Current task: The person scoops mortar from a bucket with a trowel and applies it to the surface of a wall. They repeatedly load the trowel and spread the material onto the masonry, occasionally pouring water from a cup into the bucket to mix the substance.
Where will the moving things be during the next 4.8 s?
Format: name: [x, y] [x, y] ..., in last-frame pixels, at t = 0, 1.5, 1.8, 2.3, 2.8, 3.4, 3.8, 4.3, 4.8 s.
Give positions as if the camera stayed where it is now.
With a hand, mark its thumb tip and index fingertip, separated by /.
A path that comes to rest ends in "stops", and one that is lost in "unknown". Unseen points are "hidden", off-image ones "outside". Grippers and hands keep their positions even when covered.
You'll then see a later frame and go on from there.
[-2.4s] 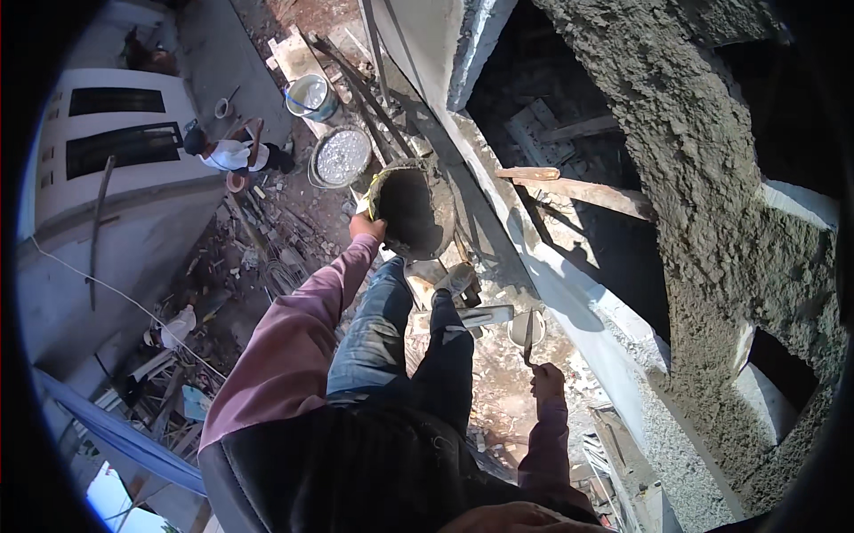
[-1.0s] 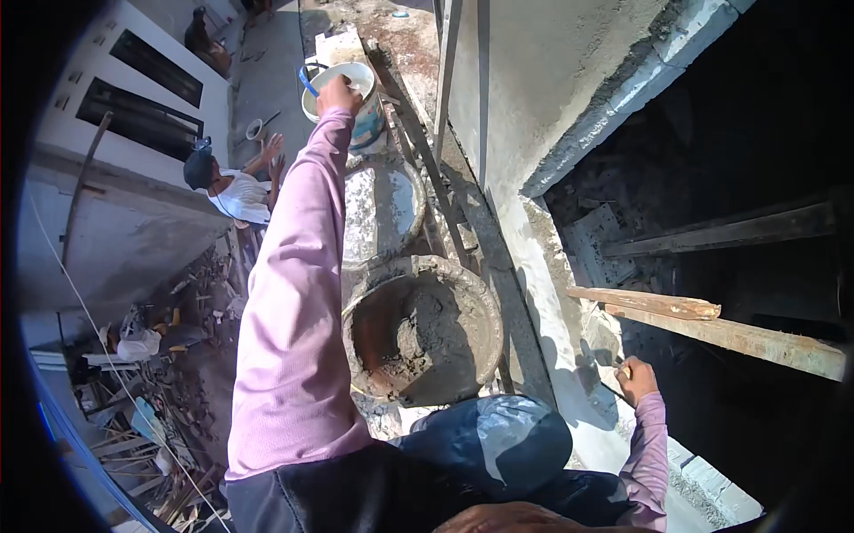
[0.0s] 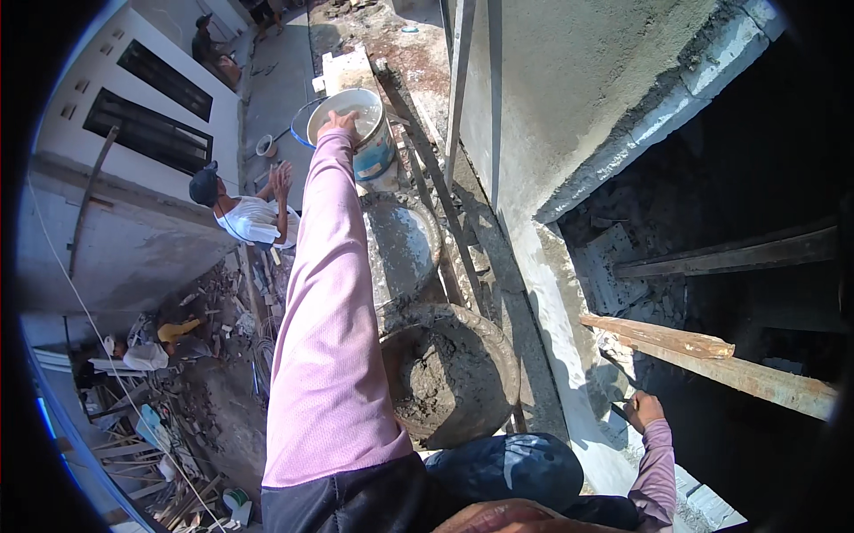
trowel with wooden handle: [624, 382] [610, 367] [634, 385] [641, 378] [460, 412] [432, 367] [452, 380] stops
clear plastic cup: [358, 123] [616, 412] [633, 423] [611, 414] [432, 442] [436, 445] [449, 447] [453, 426] [375, 284]
left hand: [357, 133]/[345, 116] [612, 441]/[637, 332] [630, 449]/[656, 352] [606, 451]/[623, 361] [447, 463]/[425, 404] [448, 464]/[446, 403] [454, 466]/[459, 411] [456, 440]/[462, 381] [404, 294]/[343, 223]
right hand: [627, 403]/[634, 400] [604, 370]/[599, 370] [632, 386]/[625, 388] [636, 390]/[626, 383] [454, 403]/[449, 409] [434, 411]/[436, 392] [445, 394]/[443, 399] [464, 378]/[452, 366] [466, 408]/[460, 387]

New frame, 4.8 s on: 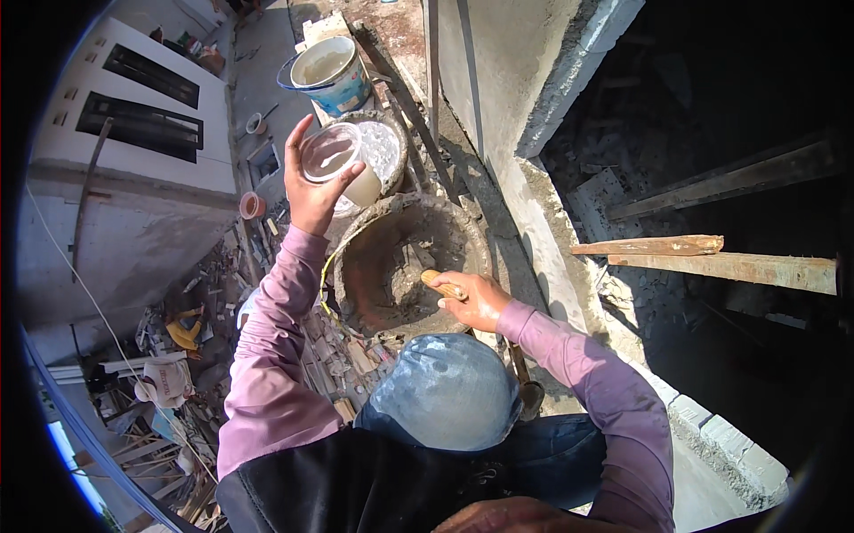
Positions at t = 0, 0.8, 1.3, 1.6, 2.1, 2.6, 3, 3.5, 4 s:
trowel with wooden handle: [420, 273] [443, 257] [462, 244] [510, 265] hidden hidden hidden hidden hidden
clear plastic cup: [339, 161] [285, 70] hidden hidden hidden hidden hidden hidden hidden
left hand: [363, 165]/[312, 117] [306, 78]/[299, 84] [321, 81]/[314, 80] [314, 71]/[306, 62] [291, 278]/[294, 272] [313, 200]/[313, 201] [579, 173]/[594, 155] [587, 197]/[607, 199] [536, 157]/[547, 151]
right hand: [441, 300]/[434, 280] [484, 300]/[470, 270] [520, 279]/[507, 255] [600, 294]/[576, 288] [513, 307]/[505, 312] [569, 368]/[570, 366] [558, 380]/[555, 379] [542, 357]/[543, 354] [572, 359]/[575, 354]

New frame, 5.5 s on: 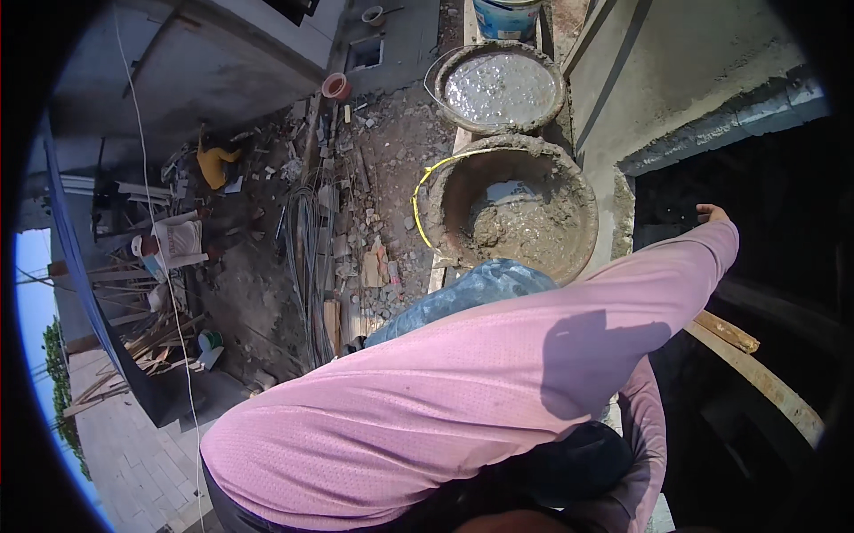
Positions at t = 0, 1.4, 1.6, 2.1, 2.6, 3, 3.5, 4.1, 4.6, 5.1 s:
trowel with wooden handle: hidden hidden hidden hidden hidden hidden [363, 246] [306, 174] [681, 208] [588, 353]
left hand: [674, 224]/[681, 219] [690, 211]/[682, 203] [676, 192]/[665, 184] [637, 153]/[643, 151] [681, 179]/[684, 173] [454, 133]/[462, 116] [377, 274]/[359, 253] [340, 172]/[341, 159] [632, 183]/[632, 169] outside
right hand: [596, 319]/[596, 310] [596, 299]/[595, 295] [593, 304]/[594, 298] [614, 291]/[613, 285] [611, 299]/[610, 290] [619, 290]/[620, 281] [623, 290]/[624, 281] [636, 275]/[633, 266] [658, 259]/[657, 253] [583, 377]/[593, 371]

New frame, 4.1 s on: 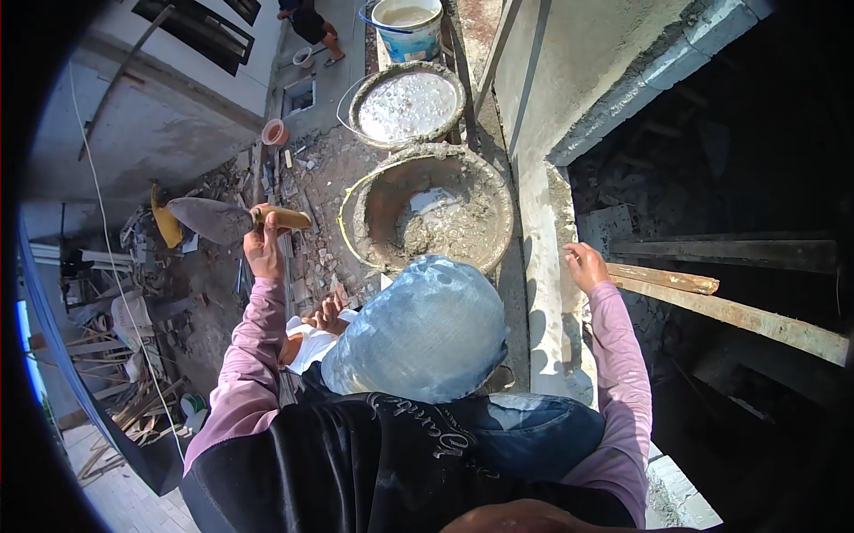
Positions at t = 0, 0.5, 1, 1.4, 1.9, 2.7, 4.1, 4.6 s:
trowel with wooden handle: [243, 220] [590, 179] [545, 343] [564, 335] [562, 319] [554, 225] [569, 295] [555, 294]
clear plastic cup: hidden hidden hidden hidden hidden hidden [559, 303] [535, 335]
left hand: [271, 213]/[271, 202] [525, 166]/[527, 154] [399, 25]/[401, 28] [386, 24]/[385, 24] [385, 17]/[384, 17] [388, 17]/[383, 12] [569, 284]/[583, 302] [542, 327]/[549, 330]
right hand: [569, 256]/[564, 249] [576, 231]/[576, 227] [545, 366]/[555, 359] [564, 356]/[573, 348] [557, 338]/[566, 337] [554, 259]/[563, 258] [569, 297]/[560, 297] [543, 311]/[535, 312]

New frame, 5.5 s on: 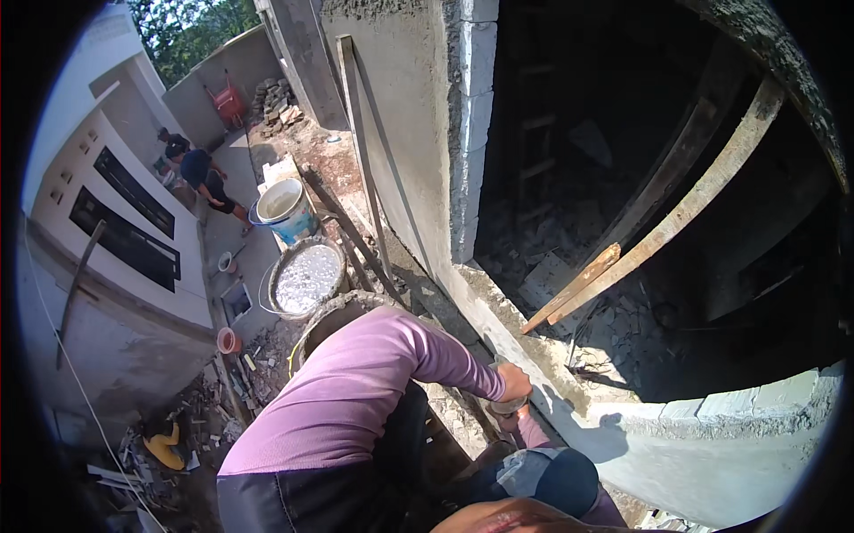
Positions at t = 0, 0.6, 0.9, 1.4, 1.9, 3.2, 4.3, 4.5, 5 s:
mortar bucket with yellow handle: [340, 320] [340, 320] [340, 320] [340, 320] [340, 320] [366, 332] [376, 332] [375, 332] [387, 328]
trowel with wooden handle: [529, 404] [539, 429] [542, 440] [544, 416] [528, 387] [460, 351] [444, 270] [452, 298] [437, 311]
clear plastic cup: [507, 397] [455, 294] [334, 201] [268, 201] hidden hidden hidden hidden hidden
left hand: [515, 392]/[516, 389] [446, 281]/[457, 271] [322, 194]/[320, 180] [257, 189]/[256, 188] [280, 275]/[273, 261] [298, 342]/[312, 334] [450, 389]/[454, 372] [448, 385]/[450, 370] [454, 404]/[458, 392]
right hand: [511, 413]/[516, 417] [534, 425]/[539, 431] [539, 441]/[544, 444] [548, 421]/[549, 422] [540, 409]/[549, 395] [492, 368]/[489, 350] [452, 295]/[458, 287] [452, 303]/[454, 313] [424, 322]/[432, 330]

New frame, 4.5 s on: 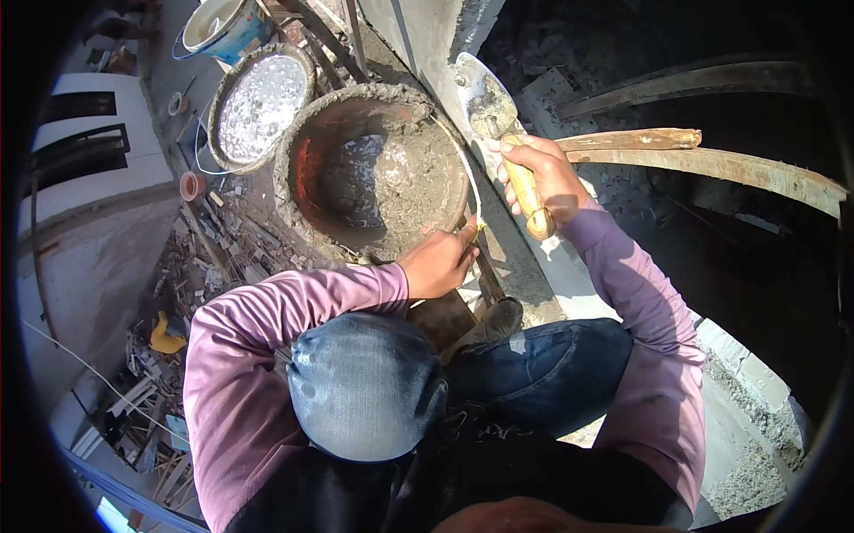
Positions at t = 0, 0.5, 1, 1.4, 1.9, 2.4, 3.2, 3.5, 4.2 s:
mortar bucket with yellow handle: [374, 173] [386, 165] [391, 175] [382, 175] [396, 164] [416, 166] [410, 164] [403, 173] [368, 177]
trowel with wooden handle: [500, 131] [468, 141] [443, 125] [373, 106] [359, 193] [441, 66] [481, 93] [439, 58] [543, 102]
left hand: [475, 248]/[476, 222] [476, 266]/[480, 249] [475, 267]/[485, 246] [433, 284]/[453, 245] [452, 285]/[478, 236] [458, 285]/[482, 239] [465, 276]/[484, 228] [466, 275]/[471, 252] [248, 164]/[250, 157]
right hand: [503, 141]/[499, 152] [448, 156]/[456, 166] [427, 154]/[436, 156] [387, 144]/[395, 133] [426, 204]/[413, 186] [476, 73]/[490, 72] [525, 96]/[528, 90] [395, 109]/[396, 101] [592, 161]/[586, 132]

